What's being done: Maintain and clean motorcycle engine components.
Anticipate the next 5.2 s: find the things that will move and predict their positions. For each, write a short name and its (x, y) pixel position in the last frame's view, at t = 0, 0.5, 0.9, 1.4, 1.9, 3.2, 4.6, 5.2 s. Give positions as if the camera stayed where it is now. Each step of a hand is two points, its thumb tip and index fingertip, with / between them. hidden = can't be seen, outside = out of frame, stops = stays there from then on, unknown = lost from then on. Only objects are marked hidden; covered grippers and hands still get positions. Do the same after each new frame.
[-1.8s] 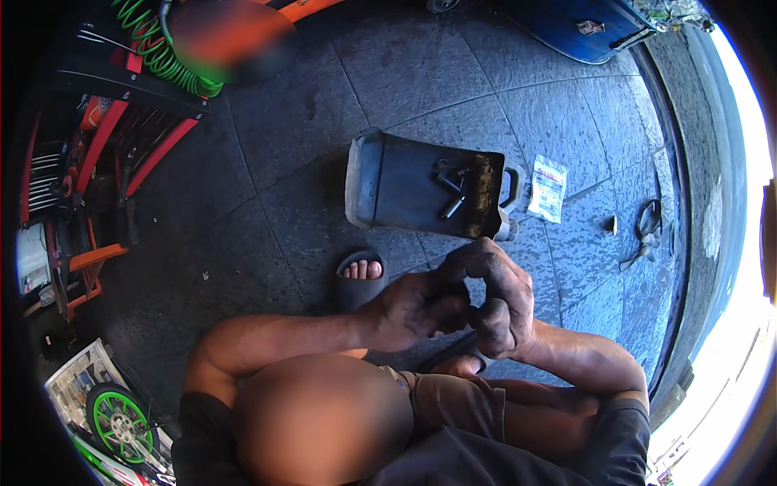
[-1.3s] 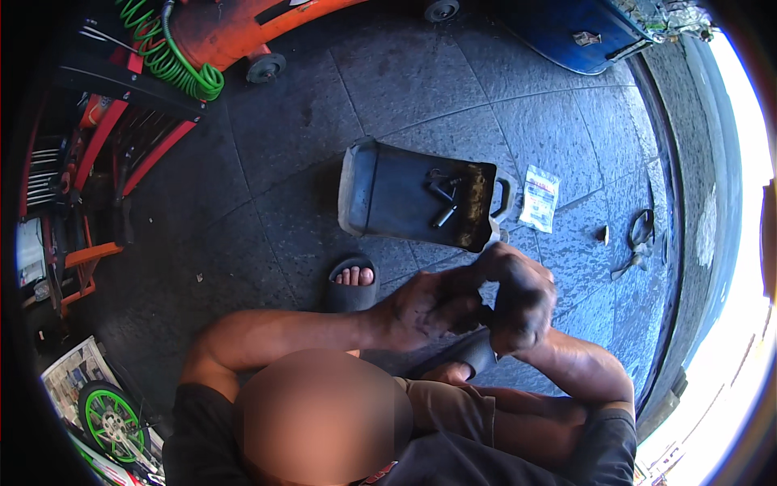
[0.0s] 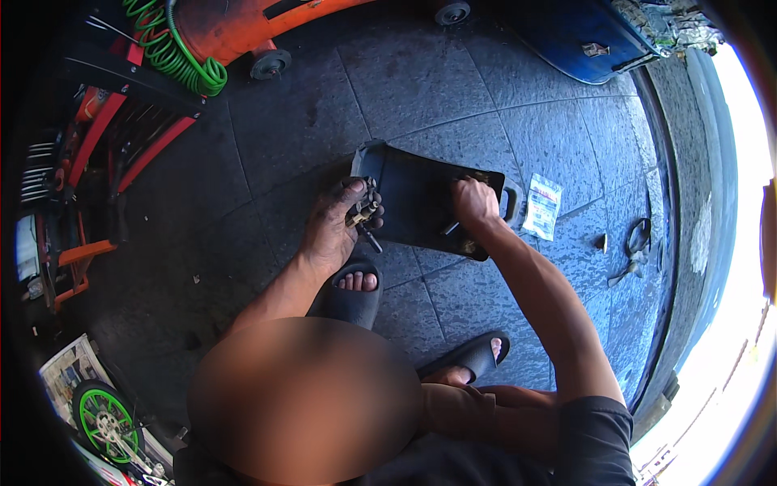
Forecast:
bunch of metal sockets and bits: (365, 213) (368, 213) (372, 209) (401, 185) hidden (380, 196) (405, 210) (418, 211)
long steel socket with small bits: (450, 226) (450, 226) (450, 226) (450, 226) (450, 226) (432, 190) (491, 215) (481, 219)
left hand: (355, 180)/(368, 188) (354, 178)/(372, 192) (363, 169)/(377, 187) (417, 182)/(411, 184) (434, 209)/(442, 187) (365, 168)/(381, 184) (394, 190)/(414, 198) (418, 211)/(431, 204)
right hand: (455, 190)/(457, 192) (461, 194)/(468, 181) (496, 192)/(481, 189) (446, 181)/(448, 187) (476, 190)/(486, 188) (428, 200)/(428, 198) (499, 176)/(444, 192) (488, 183)/(444, 199)

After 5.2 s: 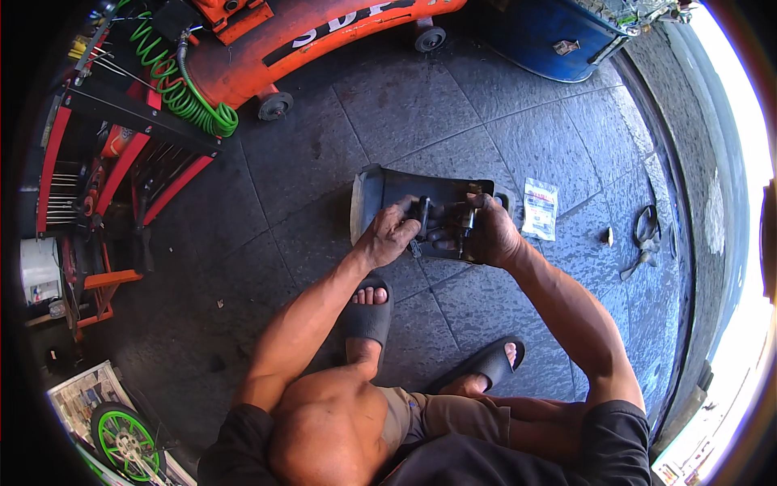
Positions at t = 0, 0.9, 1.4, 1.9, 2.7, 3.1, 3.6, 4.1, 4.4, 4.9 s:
bunch of metal sockets and bits: (416, 224) (400, 228) (397, 226) (397, 227) (397, 224) (395, 225) (395, 223) (427, 219) (475, 223) (538, 215)
long steel socket with small bits: (467, 220) (455, 215) (454, 211) (453, 213) (452, 212) (452, 212) (452, 211) (466, 221) (464, 216) (461, 207)
left hand: (415, 222)/(428, 216) (404, 200)/(413, 201) (385, 186)/(407, 196) (378, 183)/(408, 195) (378, 185)/(408, 197) (373, 184)/(406, 196) (369, 184)/(403, 193) (408, 191)/(420, 196) (406, 198)/(416, 200) (381, 220)/(381, 220)
right hand: (472, 187)/(437, 209) (465, 189)/(438, 208) (474, 181)/(439, 206) (472, 184)/(438, 210) (472, 184)/(438, 211) (472, 184)/(438, 210) (476, 181)/(439, 209) (460, 217)/(451, 208) (425, 217)/(424, 218) (558, 227)/(567, 210)

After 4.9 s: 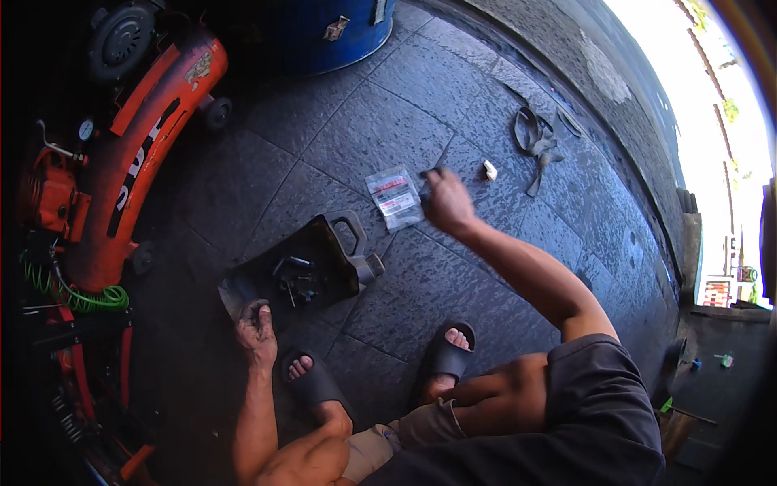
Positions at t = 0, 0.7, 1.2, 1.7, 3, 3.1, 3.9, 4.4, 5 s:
black cut-open jerrycan tray: (297, 271) (297, 271) (293, 278) (239, 291) (216, 347) (202, 380) (231, 473) (219, 461) (173, 446)
clear plastic parts bag with label: (395, 198) (395, 198) (395, 198) (395, 198) (373, 195) (370, 189) (303, 129) (192, 295) (177, 232)
small white and orange wrapper: (488, 170) (382, 228) (324, 323) (345, 349) stops
left hand: (264, 304)/(267, 301) (288, 297)/(287, 295) (308, 327)/(303, 316) (260, 336)/(252, 322) (260, 352)/(249, 349) (244, 388)/(233, 385) outside (250, 478)/(260, 473) (180, 463)/(192, 458)
right hand: (428, 200)/(428, 178) (396, 230)/(391, 207) (364, 260)/(364, 236) (439, 226)/(441, 218) (403, 177)/(408, 175) (402, 168)/(406, 165) (338, 107)/(347, 87) (198, 267)/(196, 255) (180, 208)/(178, 198)

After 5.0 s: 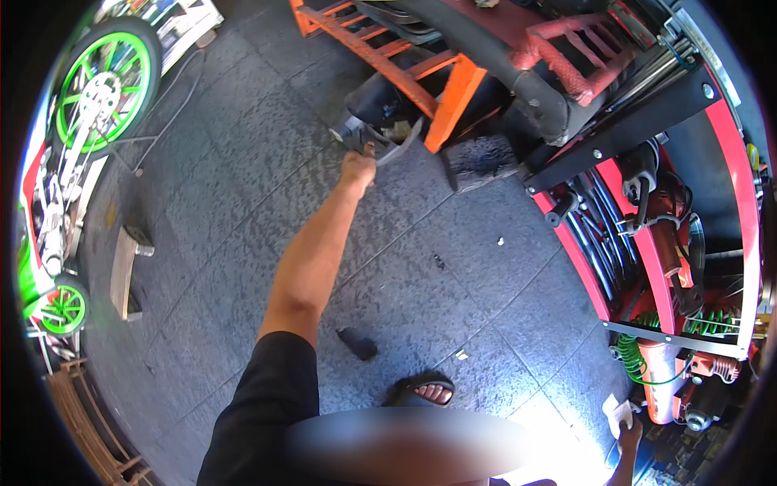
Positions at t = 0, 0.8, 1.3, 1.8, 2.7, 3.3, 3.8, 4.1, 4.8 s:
clear plastic parts bag with label: (617, 412) (573, 466) (517, 481) outside outside outside outside outside hidden
left hand: (371, 142)/(372, 169) (459, 247)/(456, 243) (492, 302)/(489, 295) (440, 319)/(454, 310) outside outside outside outside outside
right hand: (623, 423)/(627, 416) (572, 468)/(572, 465) (536, 456)/(539, 466) (524, 481)/(525, 481) outside outside outside outside outside

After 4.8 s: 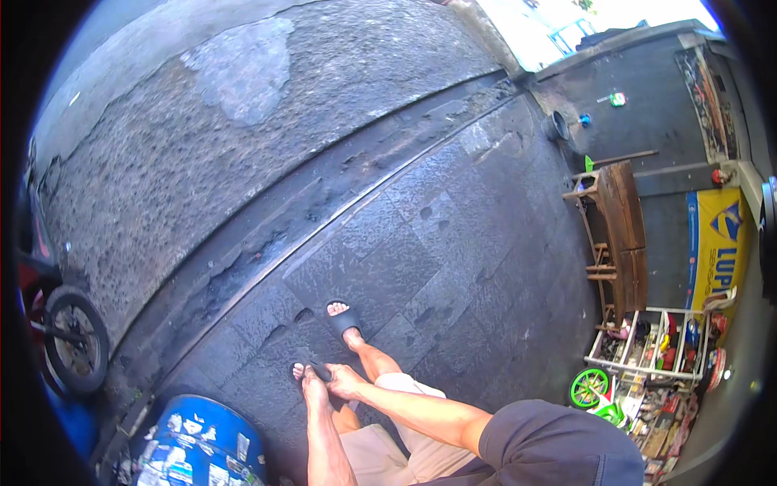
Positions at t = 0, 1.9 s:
tangled grey rubber strips: (319, 372) (159, 431)
left hand: (306, 366)/(319, 365) (174, 447)/(178, 440)
right hand: (320, 385)/(318, 375) (142, 417)/(141, 412)

